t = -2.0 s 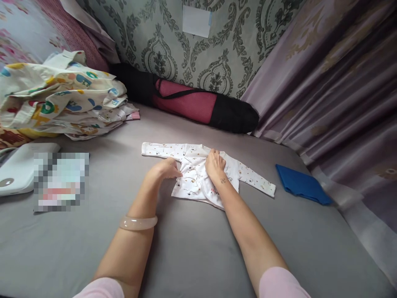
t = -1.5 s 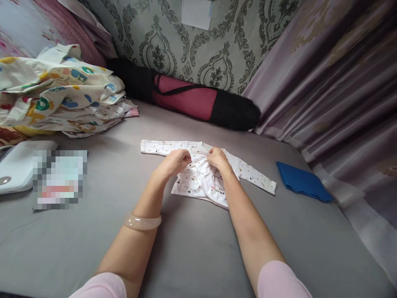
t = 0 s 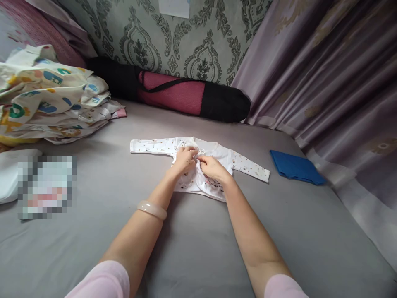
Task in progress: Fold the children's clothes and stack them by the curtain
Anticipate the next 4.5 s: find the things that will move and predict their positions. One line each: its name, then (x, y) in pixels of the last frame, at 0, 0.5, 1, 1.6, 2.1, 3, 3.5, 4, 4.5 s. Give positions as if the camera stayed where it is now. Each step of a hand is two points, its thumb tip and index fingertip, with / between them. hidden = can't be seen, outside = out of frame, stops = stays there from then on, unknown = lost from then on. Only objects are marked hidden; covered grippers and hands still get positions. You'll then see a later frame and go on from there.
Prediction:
left hand: (191, 159)/(198, 155) (191, 153)/(192, 155) (191, 184)/(192, 187) (193, 190)/(194, 191) (191, 186)/(197, 182) (209, 164)/(206, 155) (197, 156)/(200, 150) (196, 156)/(198, 158) (199, 158)/(196, 148)
right hand: (202, 164)/(193, 161) (206, 170)/(202, 171) (204, 185)/(199, 186) (201, 187)/(195, 192) (204, 190)/(197, 193) (214, 209)/(213, 202) (211, 156)/(212, 150) (197, 148)/(197, 151) (193, 144)/(189, 143)

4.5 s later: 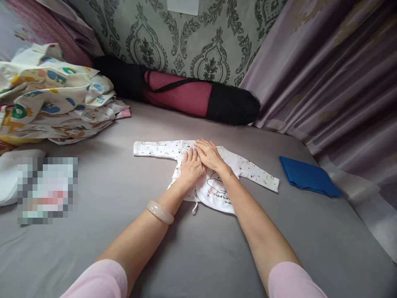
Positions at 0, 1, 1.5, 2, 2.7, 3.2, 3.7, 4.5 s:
left hand: (204, 163)/(201, 151) (143, 140)/(141, 141) (146, 144)/(142, 144) unknown
right hand: (199, 148)/(194, 146) (190, 145)/(186, 139) (174, 148)/(181, 140) (174, 149)/(181, 140) (174, 152)/(180, 141) (175, 155)/(181, 140) (175, 149)/(181, 140) (201, 145)/(202, 139)

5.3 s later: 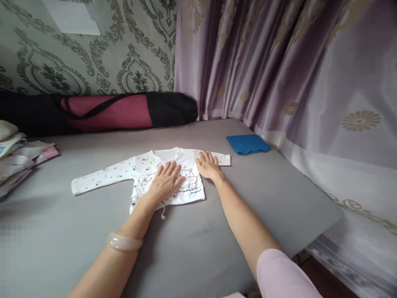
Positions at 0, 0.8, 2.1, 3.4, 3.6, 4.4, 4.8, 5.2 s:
left hand: (182, 178)/(180, 166) (181, 178)/(179, 166) (145, 166)/(149, 159) (123, 169)/(127, 167) (127, 169)/(131, 166) (167, 168)/(169, 165) (180, 163)/(186, 159) (191, 160)/(193, 152)
right hand: (196, 158)/(200, 153) (209, 155)/(213, 147) (171, 210)/(167, 191) (131, 231)/(134, 203) (134, 246)/(137, 219) (228, 154)/(224, 153) (227, 157)/(226, 157) (227, 149)/(227, 149)

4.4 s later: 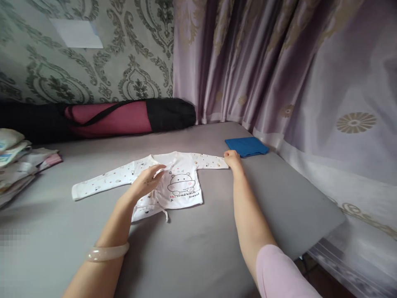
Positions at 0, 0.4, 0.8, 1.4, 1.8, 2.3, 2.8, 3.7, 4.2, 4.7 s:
left hand: (165, 172)/(168, 169) (178, 167)/(184, 163) (190, 164)/(192, 156) (195, 167)/(193, 156) (191, 165)/(191, 157) (156, 154)/(157, 155) (154, 151)/(161, 158) (153, 163)/(155, 160) (152, 165)/(155, 160) (151, 166)/(155, 160)
right hand: (226, 157)/(223, 156) (226, 161)/(225, 160) (225, 152)/(226, 152) (216, 140)/(216, 139) (190, 146)/(191, 143) (179, 151)/(182, 148) (162, 160)/(158, 152) (166, 168)/(174, 158) (175, 164)/(183, 156) (179, 165)/(187, 156)

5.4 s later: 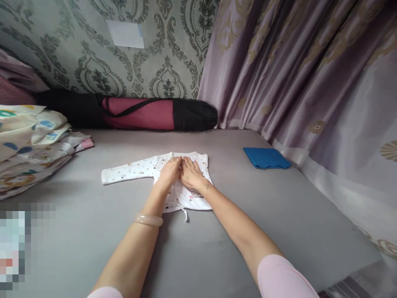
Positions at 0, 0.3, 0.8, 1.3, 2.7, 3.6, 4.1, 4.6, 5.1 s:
left hand: (177, 168)/(183, 160) (174, 168)/(180, 160) (167, 165)/(174, 156) (121, 168)/(117, 165) (116, 149)/(114, 152) (184, 149)/(180, 152) (195, 155)/(194, 160) (165, 161)/(169, 156) (163, 160)/(165, 154)
right hand: (180, 169)/(181, 159) (190, 167)/(195, 158) (194, 165)/(200, 157) (172, 171)/(174, 162) (154, 168)/(158, 158) (196, 156)/(191, 160) (200, 153)/(192, 158) (195, 162)/(193, 157) (197, 158)/(196, 149)

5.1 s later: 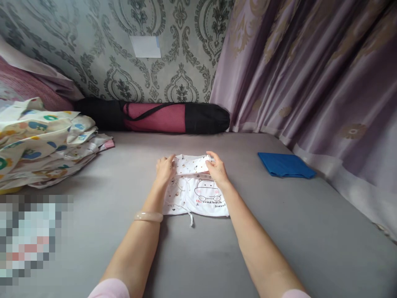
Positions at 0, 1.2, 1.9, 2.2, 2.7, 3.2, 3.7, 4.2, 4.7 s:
left hand: (173, 162)/(175, 156) (186, 167)/(187, 158) (187, 166)/(179, 159) (187, 165)/(176, 159) (186, 166)/(178, 160) (174, 180)/(170, 172) (168, 211)/(165, 190) (160, 209)/(169, 202) (159, 216)/(168, 211)
right hand: (206, 161)/(205, 153) (194, 171)/(191, 159) (195, 170)/(199, 161) (201, 169)/(207, 160) (202, 169)/(208, 160) (219, 185)/(218, 175) (226, 214)/(219, 205) (225, 209)/(219, 208) (234, 215)/(224, 214)

